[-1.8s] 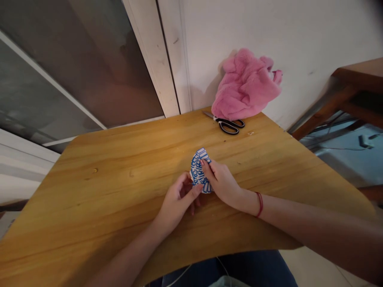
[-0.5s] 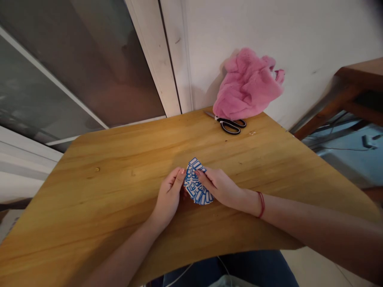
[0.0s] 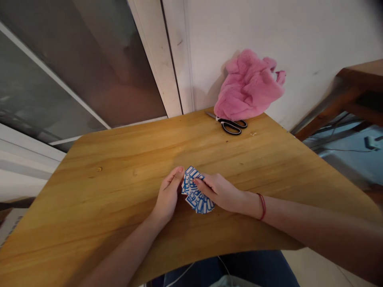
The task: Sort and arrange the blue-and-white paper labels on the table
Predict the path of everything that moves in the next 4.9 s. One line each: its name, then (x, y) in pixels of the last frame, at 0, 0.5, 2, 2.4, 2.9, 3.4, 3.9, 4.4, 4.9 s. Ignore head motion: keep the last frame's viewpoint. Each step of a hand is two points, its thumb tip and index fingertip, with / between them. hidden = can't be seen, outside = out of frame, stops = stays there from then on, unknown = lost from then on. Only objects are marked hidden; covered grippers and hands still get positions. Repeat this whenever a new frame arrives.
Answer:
bunch of blue-and-white paper labels: (197, 191) (200, 181) (198, 186) (198, 180) (198, 187) (198, 194) (197, 190) (196, 183) (197, 181)
left hand: (183, 169)/(186, 179) (192, 174)/(193, 175) (187, 171)/(189, 176) (187, 171)/(190, 173) (186, 171)/(190, 167) (189, 181)/(192, 178) (184, 169)/(186, 177) (185, 171)/(185, 162) (184, 171)/(189, 167)
right hand: (194, 180)/(199, 190) (197, 173)/(198, 179) (195, 175)/(202, 187) (197, 171)/(202, 182) (193, 177)/(200, 187) (192, 186)/(201, 193) (193, 180)/(198, 188) (196, 173)/(203, 184) (197, 172)/(203, 182)

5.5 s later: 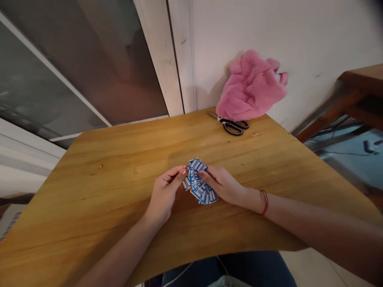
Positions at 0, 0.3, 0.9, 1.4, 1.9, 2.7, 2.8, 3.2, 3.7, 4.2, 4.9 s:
bunch of blue-and-white paper labels: (199, 182) (200, 183) (202, 177) (204, 176) (201, 177) (201, 178) (201, 179) (201, 181) (201, 182) (201, 180) (204, 171)
left hand: (188, 170)/(191, 166) (189, 172)/(192, 166) (197, 178)/(190, 165) (198, 177)/(197, 178) (194, 175)/(196, 186) (192, 174)/(191, 182) (190, 173)/(188, 175) (194, 173)/(193, 175) (192, 174)/(190, 187) (195, 176)/(191, 184) (205, 185)/(206, 189)
right hand: (198, 172)/(204, 183) (198, 173)/(201, 183) (202, 167)/(204, 179) (203, 165)/(207, 178) (201, 168)/(205, 179) (200, 170)/(202, 178) (200, 170)/(202, 179) (199, 172)/(201, 181) (198, 173)/(202, 182) (199, 171)/(204, 181) (206, 162)/(210, 174)

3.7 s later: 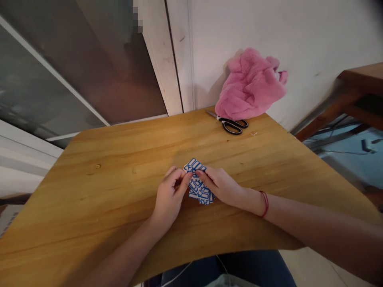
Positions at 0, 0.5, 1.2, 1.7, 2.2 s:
bunch of blue-and-white paper labels: (199, 182) (200, 179) (203, 170) (205, 167) (204, 166)
left hand: (191, 174)/(188, 186) (193, 176)/(190, 184) (204, 185)/(204, 189) (206, 186)/(204, 193) (211, 189)/(203, 185)
right hand: (196, 173)/(200, 182) (198, 170)/(203, 181) (204, 162)/(209, 173) (208, 158)/(210, 170) (208, 158)/(209, 168)

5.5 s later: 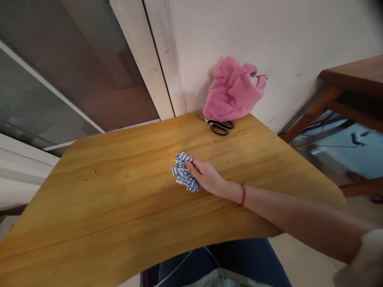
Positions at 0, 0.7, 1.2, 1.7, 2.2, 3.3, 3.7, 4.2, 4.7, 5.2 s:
bunch of blue-and-white paper labels: (186, 172) (187, 170) (185, 179) (187, 186) (185, 189) (185, 196) (186, 197) (185, 195) (186, 196) (184, 191)
blue-and-white label strip: hidden hidden hidden hidden hidden (175, 176) (167, 172) (168, 173) (169, 175) hidden
blue-and-white label strip: hidden hidden hidden hidden hidden hidden hidden (176, 178) (163, 170) (154, 166)
right hand: (185, 163)/(192, 173) (186, 162)/(193, 172) (183, 169)/(191, 179) (181, 178)/(191, 186) (180, 185)/(191, 191) (180, 188)/(192, 195) (180, 187)/(193, 195) (179, 186)/(192, 192) (179, 185)/(192, 192) (181, 179)/(188, 189)

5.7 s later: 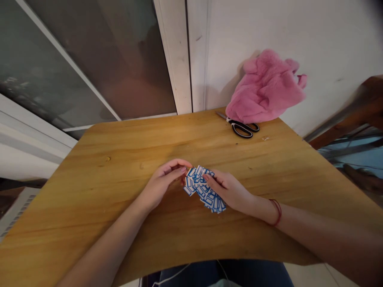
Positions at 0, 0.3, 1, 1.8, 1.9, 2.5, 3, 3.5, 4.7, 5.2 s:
bunch of blue-and-white paper labels: (203, 188) (206, 183) (208, 175) (203, 191) (204, 191) (203, 194) (206, 177) (207, 178) (210, 174) (212, 171)
blue-and-white label strip: hidden hidden hidden hidden hidden hidden hidden hidden (192, 166) (173, 155)
left hand: (187, 169)/(191, 168) (189, 171)/(193, 166) (192, 173)/(191, 174) (192, 174)/(187, 178) (190, 173)/(185, 175) (195, 177)/(190, 175) (201, 177)/(192, 178) (204, 179)/(196, 177) (189, 166)/(188, 170) (168, 154)/(168, 152)
right hand: (203, 176)/(205, 185) (206, 170)/(207, 180) (209, 164)/(211, 174) (201, 179)/(204, 187) (200, 180)/(204, 188) (198, 182)/(204, 191) (206, 168)/(210, 178) (206, 165)/(207, 175) (210, 163)/(213, 174) (213, 161)/(213, 170)

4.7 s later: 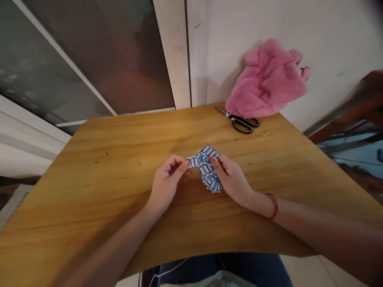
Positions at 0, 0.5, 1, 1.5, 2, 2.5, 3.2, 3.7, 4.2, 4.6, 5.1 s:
blue-and-white label strip: (192, 162) (172, 150) (203, 178) hidden hidden hidden hidden hidden hidden hidden hidden
left hand: (189, 162)/(188, 166) (167, 149)/(167, 147) (194, 169)/(193, 169) (199, 174)/(193, 173) (195, 166)/(195, 172) (194, 166)/(194, 173) (205, 173)/(200, 179) (209, 176)/(202, 180) (208, 174)/(203, 179) (207, 174)/(203, 183) (208, 176)/(204, 185)

